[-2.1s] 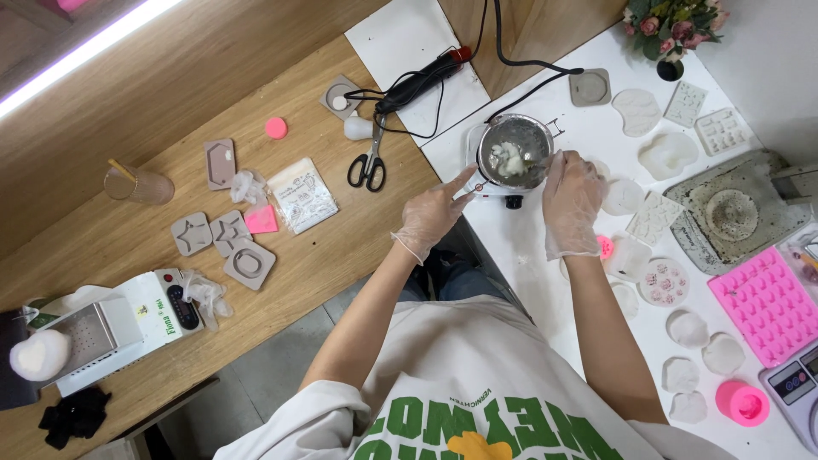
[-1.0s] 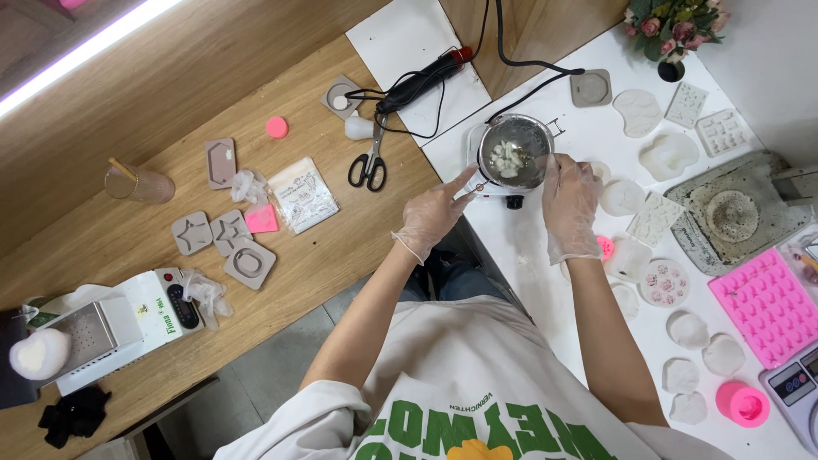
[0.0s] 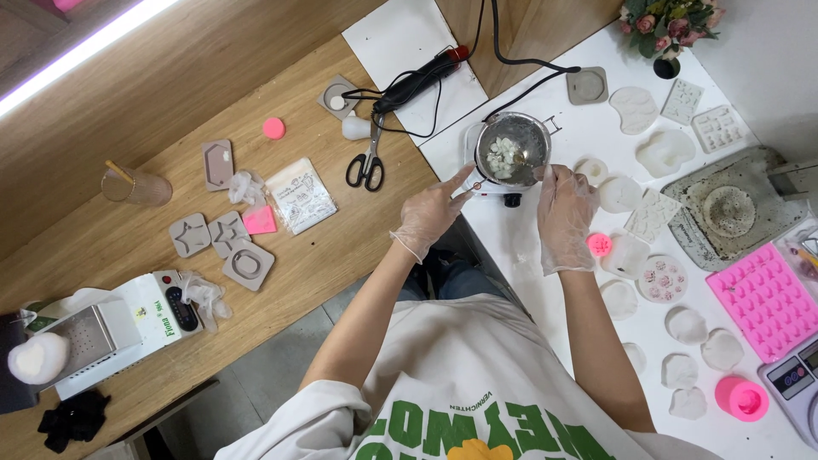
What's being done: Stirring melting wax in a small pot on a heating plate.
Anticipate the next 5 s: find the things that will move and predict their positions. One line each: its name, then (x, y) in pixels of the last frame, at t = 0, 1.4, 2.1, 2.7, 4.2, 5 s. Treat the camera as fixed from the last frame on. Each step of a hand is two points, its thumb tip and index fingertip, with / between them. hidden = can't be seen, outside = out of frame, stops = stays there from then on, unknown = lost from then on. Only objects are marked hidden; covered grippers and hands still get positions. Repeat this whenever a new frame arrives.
small gold metal spoon: (532, 165) (537, 166) (546, 177) (537, 176) (536, 175) (540, 168)
left hand: (470, 196)/(471, 167) (467, 198)/(461, 155) (437, 223)/(463, 219) (455, 196)/(479, 192) (459, 192)/(486, 190) (455, 206)/(483, 201)
right hand: (548, 170)/(541, 175) (564, 170)/(548, 167) (579, 190)/(562, 186) (573, 191)/(555, 185) (573, 190)/(555, 184) (565, 172)/(552, 168)

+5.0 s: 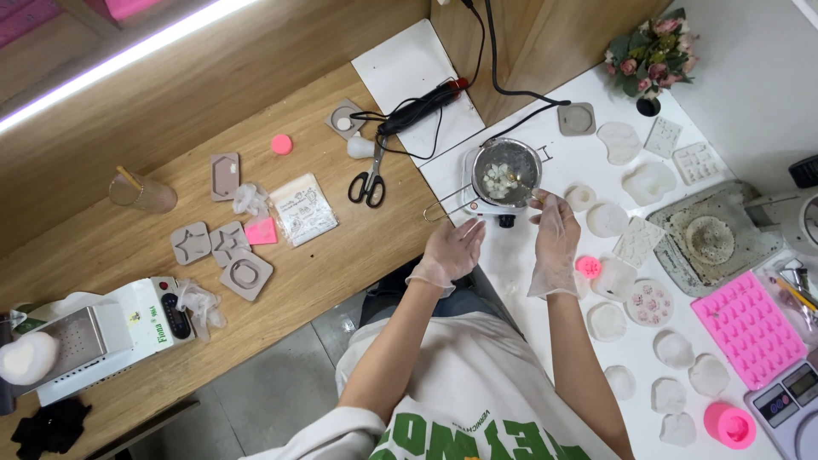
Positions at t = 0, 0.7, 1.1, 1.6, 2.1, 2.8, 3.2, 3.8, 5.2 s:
small gold metal spoon: (525, 188) (519, 175) (523, 174) (519, 174) (520, 173) (517, 173) (516, 174) (515, 178) (517, 168)
left hand: (444, 223)/(472, 219) (455, 215)/(442, 172) (442, 219)/(445, 188) stops
right hand: (548, 192)/(536, 188) (532, 170)/(532, 178) (533, 168)/(535, 176) (535, 162)/(534, 173) (539, 159)/(535, 174) (526, 163)/(520, 177) (532, 159)/(527, 170) (528, 163)/(522, 175) (548, 157)/(530, 170)

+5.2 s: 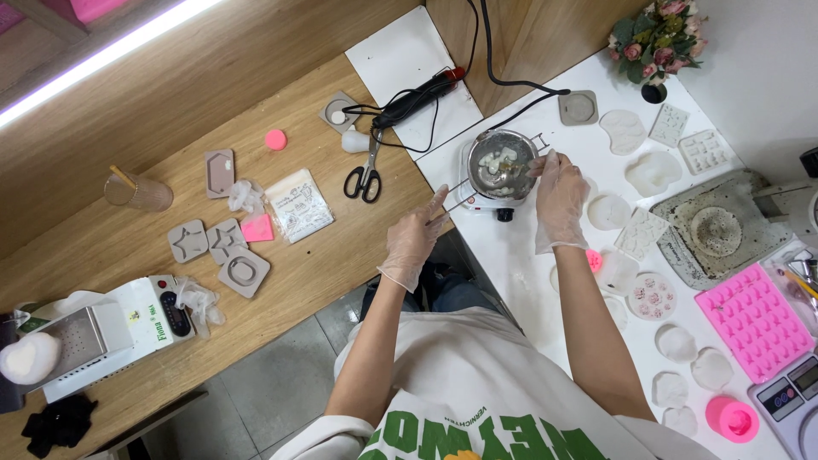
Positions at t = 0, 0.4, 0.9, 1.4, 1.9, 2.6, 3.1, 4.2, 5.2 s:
right hand: (554, 153)/(535, 167) (554, 155)/(540, 171) (545, 154)/(540, 167) (544, 157)/(536, 174) (551, 156)/(543, 172) (530, 165)/(530, 170) (529, 164)/(525, 174) (541, 163)/(530, 180) (537, 167)/(533, 179)

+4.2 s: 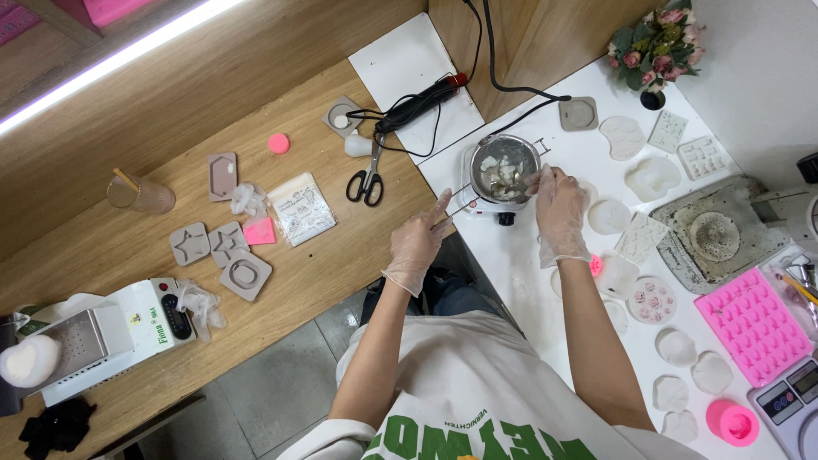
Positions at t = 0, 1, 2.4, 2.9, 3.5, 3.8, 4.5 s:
right hand: (543, 166)/(532, 183) (539, 170)/(536, 182) (522, 175)/(527, 176) (530, 163)/(536, 168) (544, 160)/(546, 164) (548, 163)/(543, 169) (541, 171)/(541, 174)

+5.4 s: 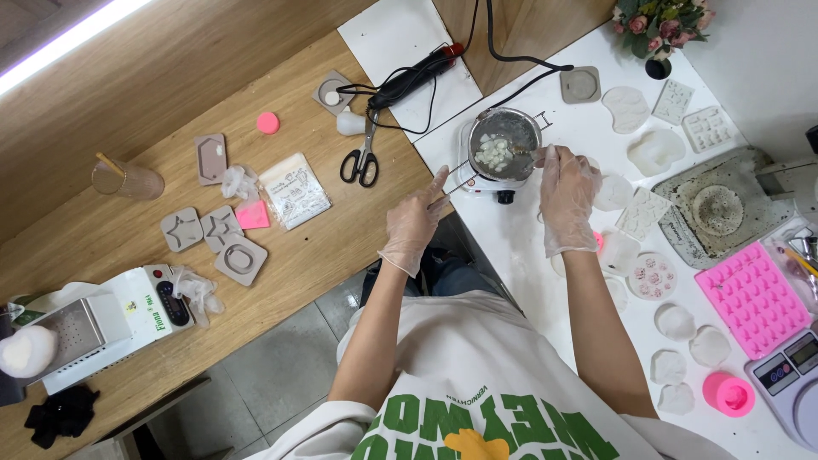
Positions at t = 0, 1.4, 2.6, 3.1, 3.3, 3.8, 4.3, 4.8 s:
small gold metal spoon: (525, 153) (536, 167) (545, 174) (531, 163) (524, 159) (522, 154) (531, 154) (510, 156)
right hand: (550, 147)/(541, 159) (555, 190)/(546, 179) (558, 198)/(562, 177) (532, 166)/(538, 158) (529, 156)/(532, 156) (524, 145)/(534, 147) (545, 142)/(554, 146) (509, 152)/(517, 158)

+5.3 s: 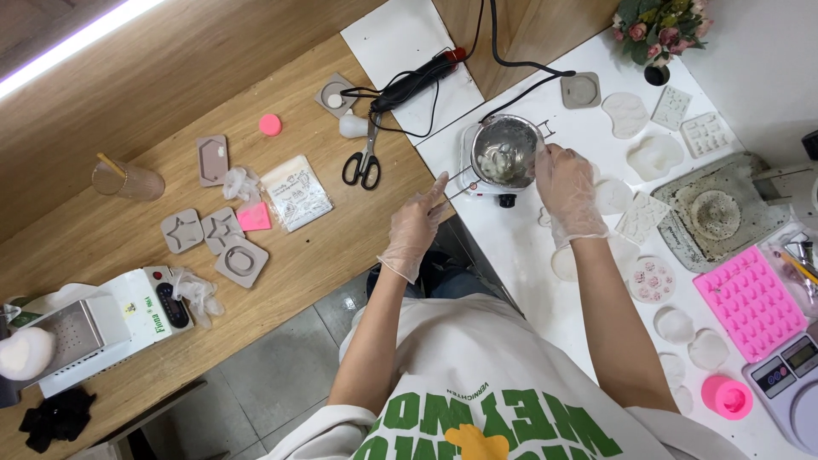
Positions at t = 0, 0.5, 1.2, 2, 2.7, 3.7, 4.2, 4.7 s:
small gold metal spoon: (528, 155) (525, 146) (506, 156) (522, 161) (528, 162) (522, 161) (530, 162) (530, 160)
right hand: (536, 149)/(540, 153) (533, 133)/(537, 139) (509, 159)/(514, 161) (545, 153)/(541, 162) (542, 152)/(543, 156) (544, 154)/(540, 163) (547, 159)/(548, 167) (543, 154)/(542, 161)

